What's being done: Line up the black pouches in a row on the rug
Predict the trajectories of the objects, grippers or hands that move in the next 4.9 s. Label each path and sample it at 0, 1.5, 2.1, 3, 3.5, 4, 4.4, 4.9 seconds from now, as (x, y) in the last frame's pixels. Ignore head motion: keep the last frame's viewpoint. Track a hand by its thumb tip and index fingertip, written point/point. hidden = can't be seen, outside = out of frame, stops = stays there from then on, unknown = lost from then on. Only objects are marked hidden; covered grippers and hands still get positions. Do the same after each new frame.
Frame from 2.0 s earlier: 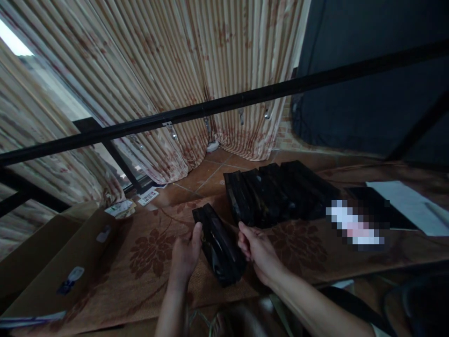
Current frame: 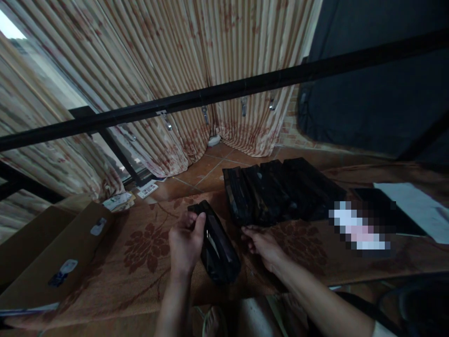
black zippered pouch: (216, 243) (212, 235) stops
left hand: (205, 217)/(202, 226) (238, 220)/(236, 219) (240, 218)/(236, 219) unknown
right hand: (241, 228)/(243, 232) (241, 218)/(243, 228) (248, 197)/(248, 213) (273, 222)/(278, 235) (277, 197)/(274, 212) (307, 202)/(304, 220) (302, 219)/(298, 220) (299, 211)/(303, 224)

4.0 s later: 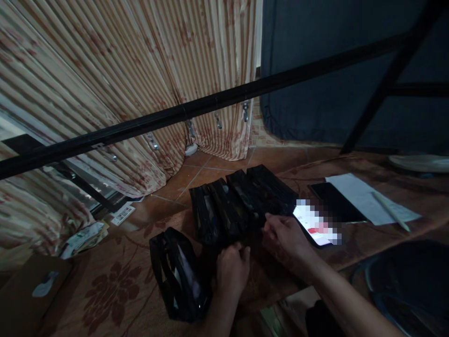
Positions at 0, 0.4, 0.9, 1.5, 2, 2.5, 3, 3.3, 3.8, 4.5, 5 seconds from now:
left hand: (246, 248)/(245, 250) (266, 249)/(251, 227) (264, 249)/(250, 226) (265, 248)/(251, 227) (258, 238)/(253, 232) (255, 235)/(256, 236) (267, 244)/(269, 245) (281, 253)/(269, 229) (285, 245)/(273, 224) (277, 224)/(278, 227) (289, 221)/(275, 216)
right hand: (266, 215)/(266, 233) (268, 229)/(266, 230) (262, 223)/(267, 235) (268, 214)/(271, 223) (275, 221)/(282, 235) (270, 210)/(271, 217) (299, 212)/(295, 218) (291, 224)/(285, 222) (290, 218)/(293, 227) unknown

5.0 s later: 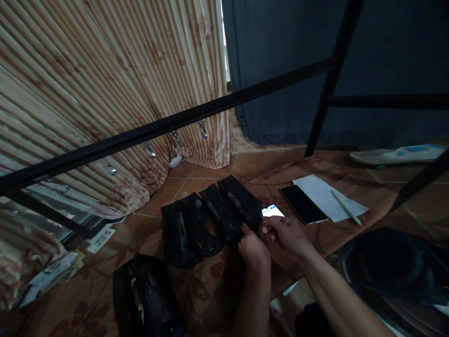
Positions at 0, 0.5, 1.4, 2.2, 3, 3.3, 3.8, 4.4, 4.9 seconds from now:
black zippered pouch: (147, 297) (147, 297) (147, 297) (144, 316) (146, 314) (149, 311) (145, 313) (148, 310) (150, 311)
left hand: (259, 230)/(247, 226) (250, 228)/(246, 227) (155, 324)/(163, 296) (128, 312)/(130, 298) (120, 308)/(128, 302) (121, 308)/(126, 295) (122, 307)/(131, 297) (121, 312)/(131, 292) (118, 310)/(128, 291)
right hand: (263, 216)/(266, 231) (259, 204)/(259, 212) (254, 216)/(261, 224) (154, 320)/(156, 300) (166, 291)/(177, 305) (179, 303)/(185, 320) outside outside outside

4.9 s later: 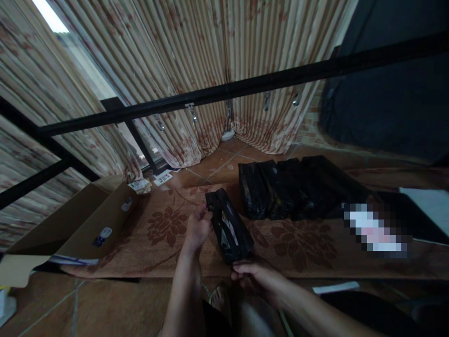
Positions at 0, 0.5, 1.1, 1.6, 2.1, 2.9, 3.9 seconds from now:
left hand: (213, 213)/(215, 207) (212, 213)/(214, 207) (215, 213)/(216, 206) (215, 211)/(213, 205) (244, 227)/(244, 216) (243, 218)/(248, 218) (243, 222)/(251, 220)
right hand: (234, 266)/(234, 267) (235, 258)/(234, 276) (238, 238)/(234, 259) (250, 223)/(244, 253) (262, 218)/(263, 228) (254, 233)/(258, 241) (252, 235)/(249, 242)

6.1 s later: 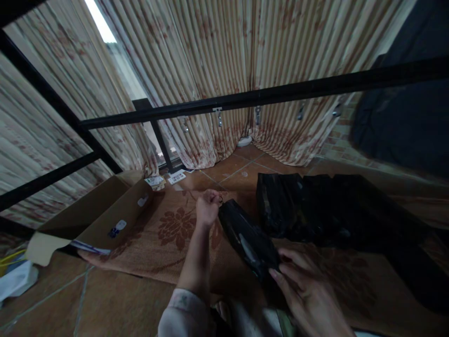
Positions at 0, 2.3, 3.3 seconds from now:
black zippered pouch: (248, 240) (244, 216) hidden
right hand: (274, 270)/(272, 279) (252, 247)/(255, 252) (263, 253)/(261, 247)

